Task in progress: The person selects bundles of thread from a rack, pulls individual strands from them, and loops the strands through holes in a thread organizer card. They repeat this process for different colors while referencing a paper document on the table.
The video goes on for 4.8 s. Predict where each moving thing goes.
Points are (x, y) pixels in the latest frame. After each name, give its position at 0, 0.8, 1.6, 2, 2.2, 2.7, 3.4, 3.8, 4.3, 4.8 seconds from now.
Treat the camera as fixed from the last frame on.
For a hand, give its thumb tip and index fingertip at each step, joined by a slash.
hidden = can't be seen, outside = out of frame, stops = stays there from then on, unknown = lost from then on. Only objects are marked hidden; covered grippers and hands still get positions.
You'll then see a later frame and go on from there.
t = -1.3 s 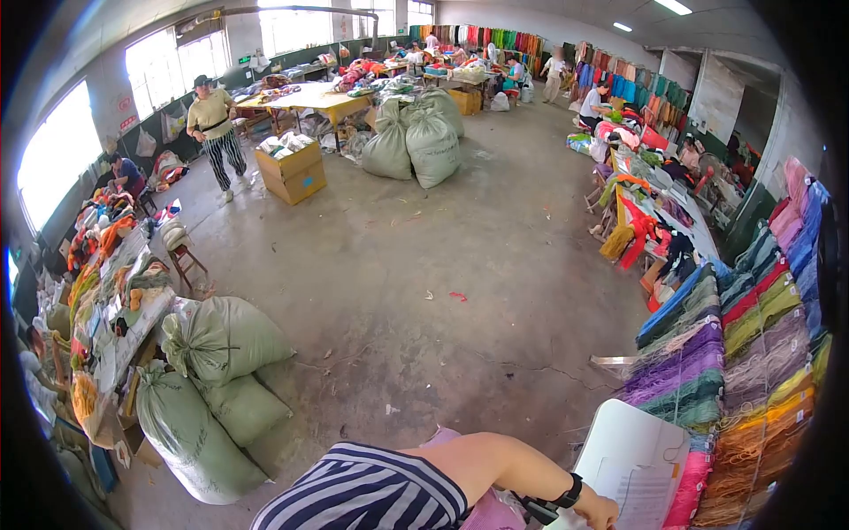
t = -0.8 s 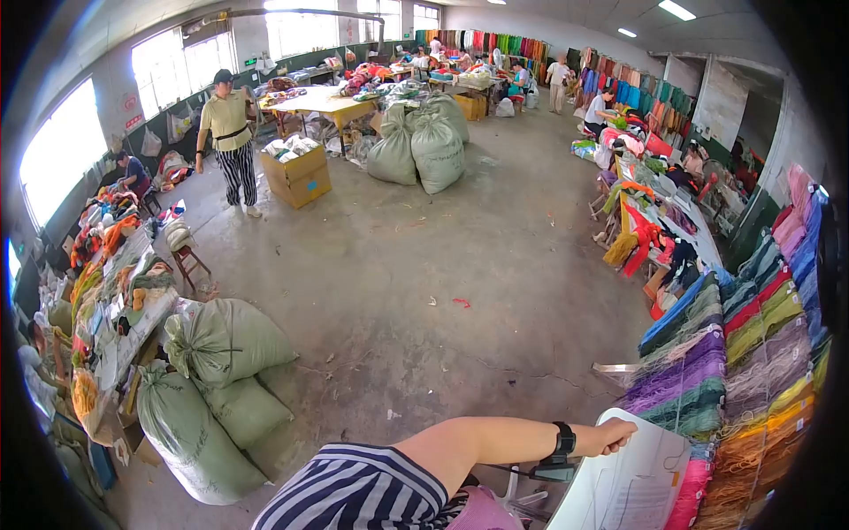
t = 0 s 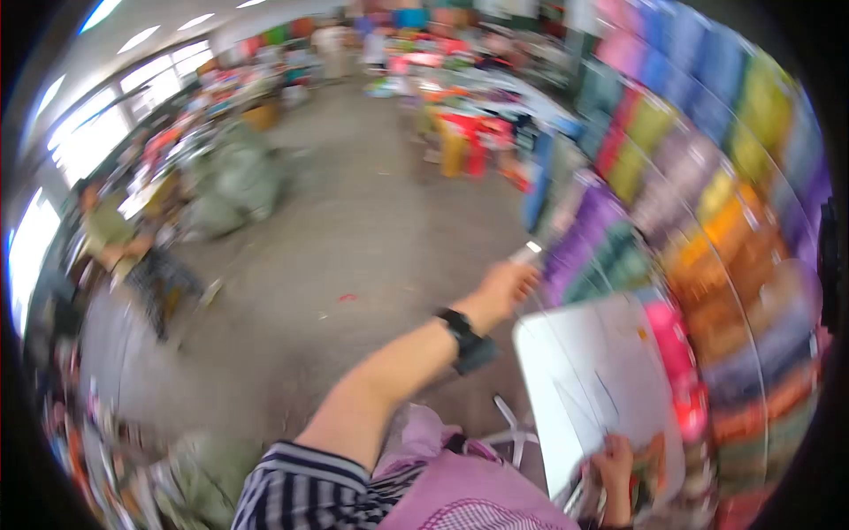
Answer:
green and white thread organizer cards with colored threads: (600, 493) (605, 479) (604, 478) outside hidden (693, 483) (668, 479) (641, 473) (632, 454) (626, 440)
left hand: (532, 267)/(533, 274) (576, 394)/(587, 394) (574, 405)/(595, 397) (574, 403)/(600, 383) (574, 403)/(601, 382) (579, 401)/(606, 379) (582, 400)/(614, 379) (579, 400)/(611, 378) (717, 243)/(718, 241) (689, 161)/(693, 157)
right hand: (594, 456)/(607, 439) (582, 500)/(620, 494) (598, 501)/(609, 500) unknown

